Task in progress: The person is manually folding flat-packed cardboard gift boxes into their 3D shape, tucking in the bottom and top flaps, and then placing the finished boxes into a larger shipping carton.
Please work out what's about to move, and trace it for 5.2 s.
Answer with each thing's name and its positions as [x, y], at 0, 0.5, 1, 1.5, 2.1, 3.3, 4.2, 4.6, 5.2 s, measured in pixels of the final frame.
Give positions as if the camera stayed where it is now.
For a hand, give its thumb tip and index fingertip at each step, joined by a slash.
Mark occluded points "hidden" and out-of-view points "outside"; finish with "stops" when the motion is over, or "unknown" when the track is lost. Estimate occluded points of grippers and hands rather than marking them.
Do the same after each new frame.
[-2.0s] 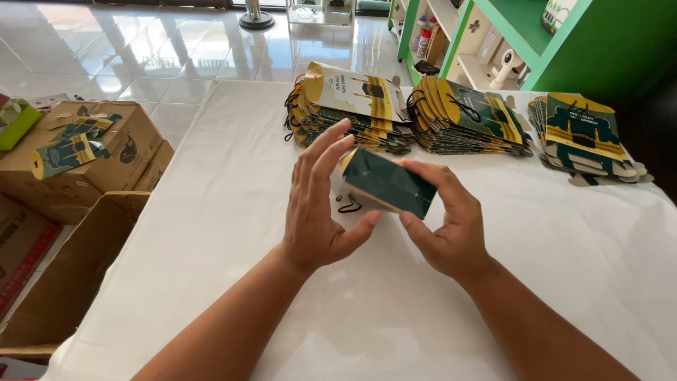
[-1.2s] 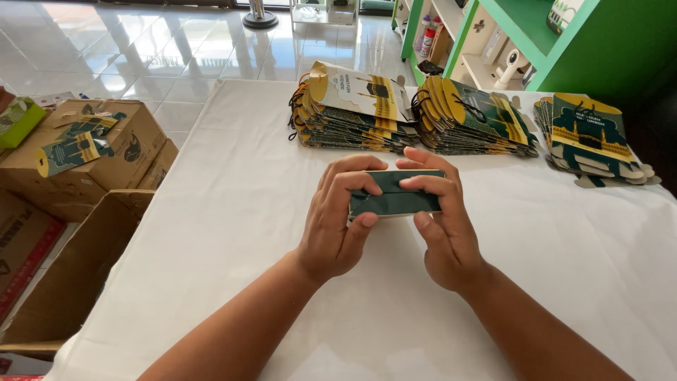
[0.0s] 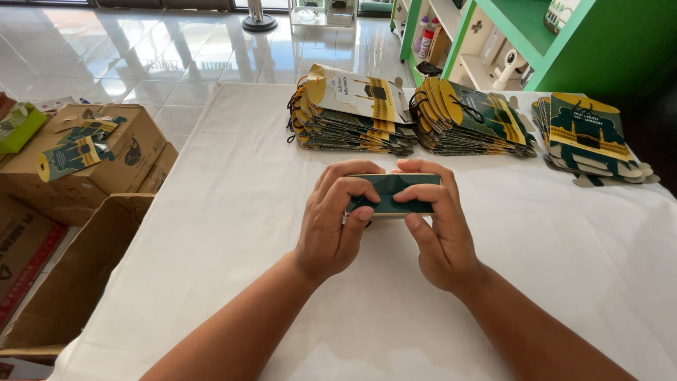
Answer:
green and gold cardboard gift box: [391, 196] [375, 150] [417, 142] [389, 187] [395, 189] [389, 191] [388, 198] stops
left hand: [364, 208]/[375, 199] [352, 180]/[309, 141] [384, 193]/[329, 138] [410, 234]/[370, 140] [405, 233]/[373, 144] [402, 229]/[364, 143] [378, 198]/[367, 166] [373, 196]/[366, 179] [366, 189]/[357, 175]
right hand: [415, 212]/[400, 196] [419, 181]/[487, 135] [450, 167]/[468, 140] [391, 227]/[416, 151] [427, 205]/[415, 212] [430, 189]/[425, 150] [411, 194]/[406, 168] [416, 192]/[410, 175] [430, 187]/[425, 170]

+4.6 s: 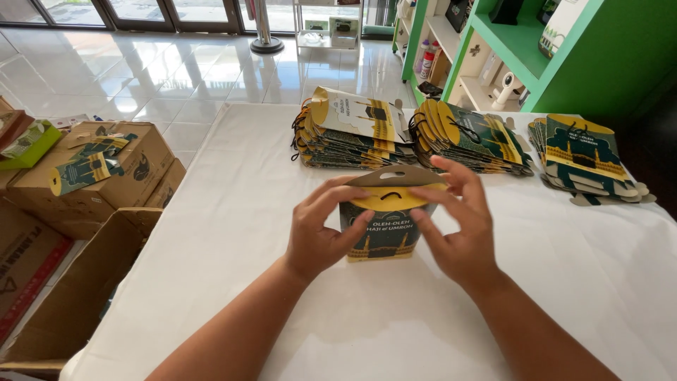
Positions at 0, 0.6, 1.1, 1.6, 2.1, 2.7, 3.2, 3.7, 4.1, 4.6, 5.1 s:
green and gold cardboard gift box: [386, 217] [388, 217] [387, 212] [376, 209] [383, 232] [383, 231] [399, 212] [398, 223] [395, 222] [396, 220] [400, 220]
left hand: [374, 212]/[367, 195] [367, 205]/[358, 191] [364, 198]/[333, 183] [376, 250]/[375, 168] [392, 244]/[394, 193] [386, 227]/[386, 199] [376, 221]/[382, 191] [388, 222]/[392, 205] [369, 202]/[389, 204] [378, 203]/[387, 204] [386, 236]/[392, 207]
right hand: [415, 208]/[409, 192] [429, 204]/[424, 187] [428, 208]/[455, 162] [396, 246]/[413, 195] [384, 250]/[385, 214] [382, 250]/[385, 206] [444, 209]/[450, 165] [404, 215]/[413, 207] [435, 198]/[401, 201] [426, 199]/[405, 200] [419, 202]/[424, 188]

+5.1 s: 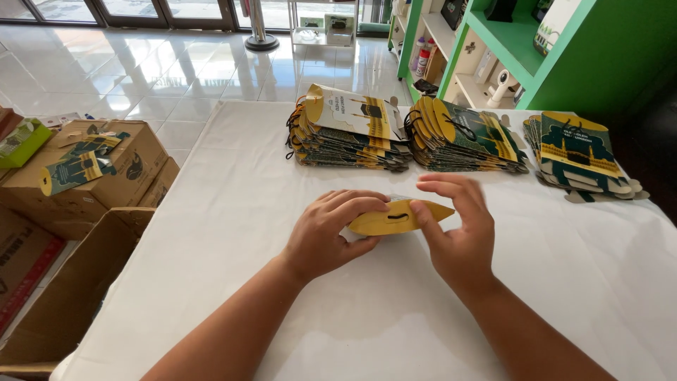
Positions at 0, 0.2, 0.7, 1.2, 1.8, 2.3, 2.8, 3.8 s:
green and gold cardboard gift box: [396, 218] [387, 218] [391, 219] [402, 219] [391, 205] [393, 202] [378, 203] [269, 170]
left hand: [382, 235]/[387, 205] [381, 232]/[387, 202] [384, 236]/[392, 204] [389, 234]/[391, 206] [390, 227]/[369, 188] [381, 223]/[354, 195] [398, 222]/[386, 195] [265, 196]/[255, 189]
right hand: [415, 200]/[419, 186] [394, 219]/[393, 213] [401, 217]/[399, 216] [437, 241]/[449, 241] [394, 217]/[404, 198] [395, 214]/[407, 192] [399, 213]/[395, 184] [383, 230]/[371, 223]

